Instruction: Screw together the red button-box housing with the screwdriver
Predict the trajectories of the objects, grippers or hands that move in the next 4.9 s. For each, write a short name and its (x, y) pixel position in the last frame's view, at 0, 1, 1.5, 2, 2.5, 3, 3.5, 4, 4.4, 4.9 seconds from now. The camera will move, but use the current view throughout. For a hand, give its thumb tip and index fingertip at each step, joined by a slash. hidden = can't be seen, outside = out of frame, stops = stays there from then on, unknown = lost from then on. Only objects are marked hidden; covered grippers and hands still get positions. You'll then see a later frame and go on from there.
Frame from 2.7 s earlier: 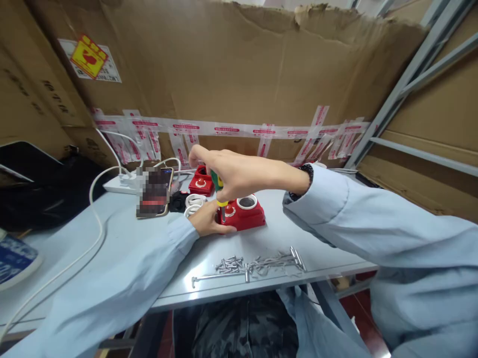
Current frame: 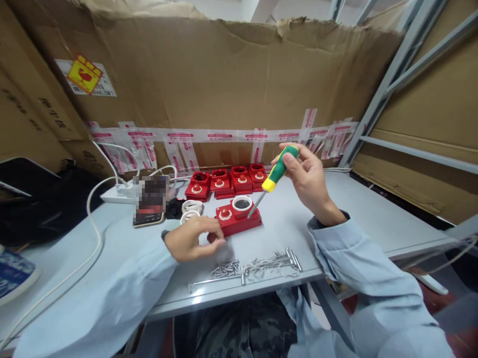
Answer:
green and yellow screwdriver: (271, 181) (261, 189) (246, 196) (244, 197) (233, 207) (230, 209) (226, 207) (227, 213) stops
red button-box cover: (237, 213) (242, 214) (247, 222) (246, 222) (242, 224) stops
red button-box base with black switch: (240, 226) (244, 226) (245, 238) (245, 239) (243, 237) stops
left hand: (223, 239)/(220, 245) (235, 234)/(233, 210) (236, 234)/(239, 205) (239, 237)/(245, 199) (239, 239)/(238, 203) (240, 241)/(233, 200) (238, 236)/(239, 203) (239, 236)/(238, 200) stops
right hand: (284, 156)/(282, 148) (259, 175)/(266, 160) (240, 186)/(245, 170) (237, 187)/(243, 172) (219, 203)/(222, 184) (212, 195)/(221, 187) (214, 201)/(212, 195) (226, 199)/(224, 199) (211, 194)/(228, 193) (217, 194)/(221, 189)

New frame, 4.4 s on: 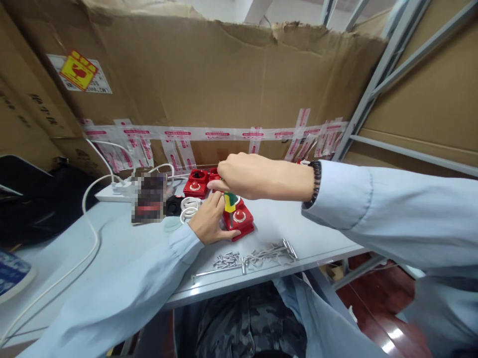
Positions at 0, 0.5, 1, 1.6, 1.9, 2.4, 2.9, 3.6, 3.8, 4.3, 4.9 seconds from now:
green and yellow screwdriver: (230, 204) (232, 204) (233, 202) (229, 205) (233, 206) (226, 203) (224, 194) (233, 192) stops
left hand: (240, 231)/(237, 194) (240, 230)/(235, 194) (240, 230)/(236, 200) (240, 230)/(237, 200) (240, 230)/(237, 198) (238, 231)/(237, 198) (232, 208)/(232, 201) (244, 212)/(235, 197) (243, 210)/(235, 203) (242, 213)/(237, 194) (241, 216)/(239, 202)
right hand: (214, 188)/(229, 187) (219, 188)/(223, 183) (228, 191)/(218, 180) (225, 201)/(207, 191) (222, 195)/(212, 183) (210, 197)/(217, 187) (218, 199)/(216, 188) (230, 192)/(215, 175) (230, 194)/(217, 165) (231, 200)/(228, 173) (233, 201)/(231, 181)

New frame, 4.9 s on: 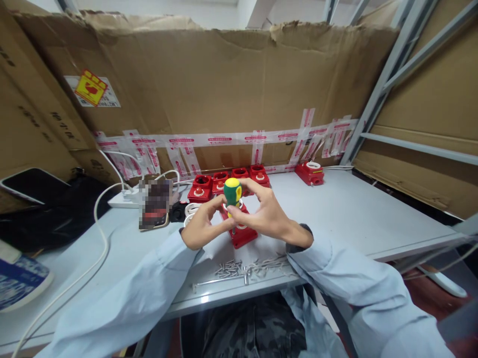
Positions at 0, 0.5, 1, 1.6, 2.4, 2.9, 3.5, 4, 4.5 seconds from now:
green and yellow screwdriver: (232, 200) (242, 200) (242, 196) (257, 179) (246, 208) (247, 203) (266, 180) (265, 183) (262, 186)
red button-box cover: (240, 226) (240, 226) (240, 226) (240, 226) (238, 216) (236, 206) (248, 181) (247, 184) (244, 187)
white plastic ring: hidden (232, 203) (232, 203) (232, 203) (234, 203) (234, 195) (252, 172) (250, 174) (248, 178)
left hand: (240, 224)/(239, 209) (236, 234)/(236, 224) (235, 229)/(230, 231) (228, 260)/(226, 262) (225, 218)/(228, 200) (223, 214)/(223, 189) (238, 205)/(246, 200) (190, 208)/(195, 202) (188, 205)/(193, 195)
right hand: (230, 209)/(228, 188) (228, 208)/(230, 191) (233, 205)/(235, 170) (250, 180)/(259, 154) (234, 232)/(248, 208) (240, 222)/(249, 202) (252, 195)/(264, 184) (252, 198)/(263, 187) (251, 201)/(261, 189)

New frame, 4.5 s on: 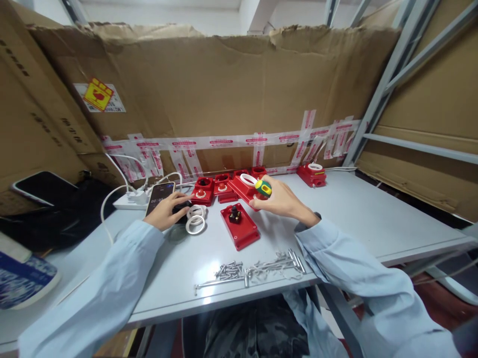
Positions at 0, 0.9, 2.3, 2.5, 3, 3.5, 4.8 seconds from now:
left hand: (190, 207)/(195, 197) (200, 221)/(205, 202) (204, 220)/(202, 212) (202, 215)/(201, 217) (177, 234)/(174, 240) (186, 240)/(190, 231) (204, 223)/(212, 209)

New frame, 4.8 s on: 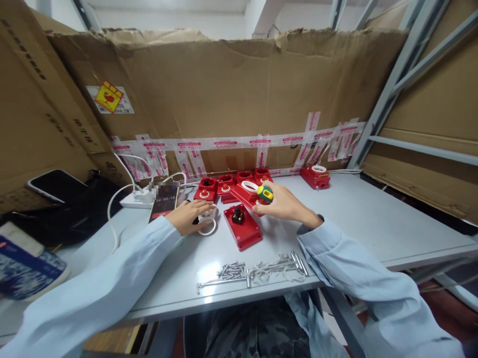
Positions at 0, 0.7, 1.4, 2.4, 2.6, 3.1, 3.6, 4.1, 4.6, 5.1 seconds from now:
green and yellow screwdriver: (265, 194) (277, 195) (264, 208) (291, 223) stops
red button-box cover: (249, 196) (261, 198) (246, 210) (237, 200) (247, 195) (249, 203) (251, 205) (246, 213) stops
red button-box base with black switch: (243, 227) (244, 226) (256, 231) (258, 236) stops
white plastic ring: (250, 187) (261, 189) (240, 200) (222, 201) (231, 197) (235, 210) (235, 212) (231, 213) stops
left hand: (207, 223)/(215, 209) (228, 225)/(235, 210) (233, 220)/(232, 186) (237, 217)/(226, 194) (248, 214)/(237, 190) (237, 221)/(239, 194) (237, 222)/(236, 198) (232, 219)/(233, 205) (233, 217)/(235, 212) (233, 217)/(233, 214)
right hand: (253, 208)/(261, 195) (269, 210)/(272, 194) (255, 228)/(257, 205) (261, 208)/(255, 185) (246, 227)/(240, 189) (248, 230)/(239, 204) (247, 235)/(242, 210) (243, 238)/(239, 212) (244, 236)/(237, 215) (244, 223)/(240, 227)

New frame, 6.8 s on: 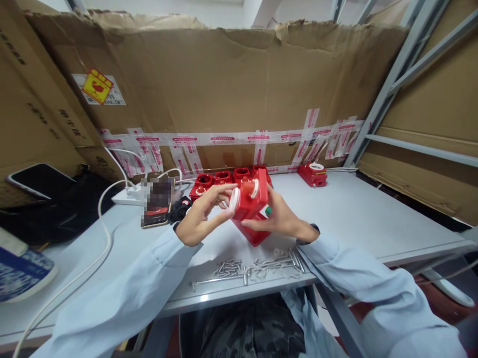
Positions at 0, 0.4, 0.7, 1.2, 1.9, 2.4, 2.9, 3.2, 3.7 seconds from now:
red button-box cover: (252, 196) (249, 194) (250, 195) (239, 218) (244, 205) (251, 194) (256, 189) (252, 203) (245, 212)
white plastic ring: (235, 201) (235, 196) (234, 199) (225, 219) (230, 209) (194, 206) (193, 214) stops
left hand: (233, 209)/(236, 188) (233, 218)/(240, 192) (230, 210)/(234, 188) (228, 198)/(231, 194) (229, 218)/(232, 197) (201, 209)/(198, 201) (203, 202)/(202, 194) (245, 230)/(243, 203) (245, 247)/(243, 190)
right hand: (243, 223)/(245, 187) (241, 221)/(247, 184) (242, 222)/(245, 189) (239, 242)/(237, 202) (241, 237)/(241, 194) (245, 214)/(253, 180) (250, 201)/(254, 176) (249, 214)/(246, 192) (253, 216)/(240, 209)

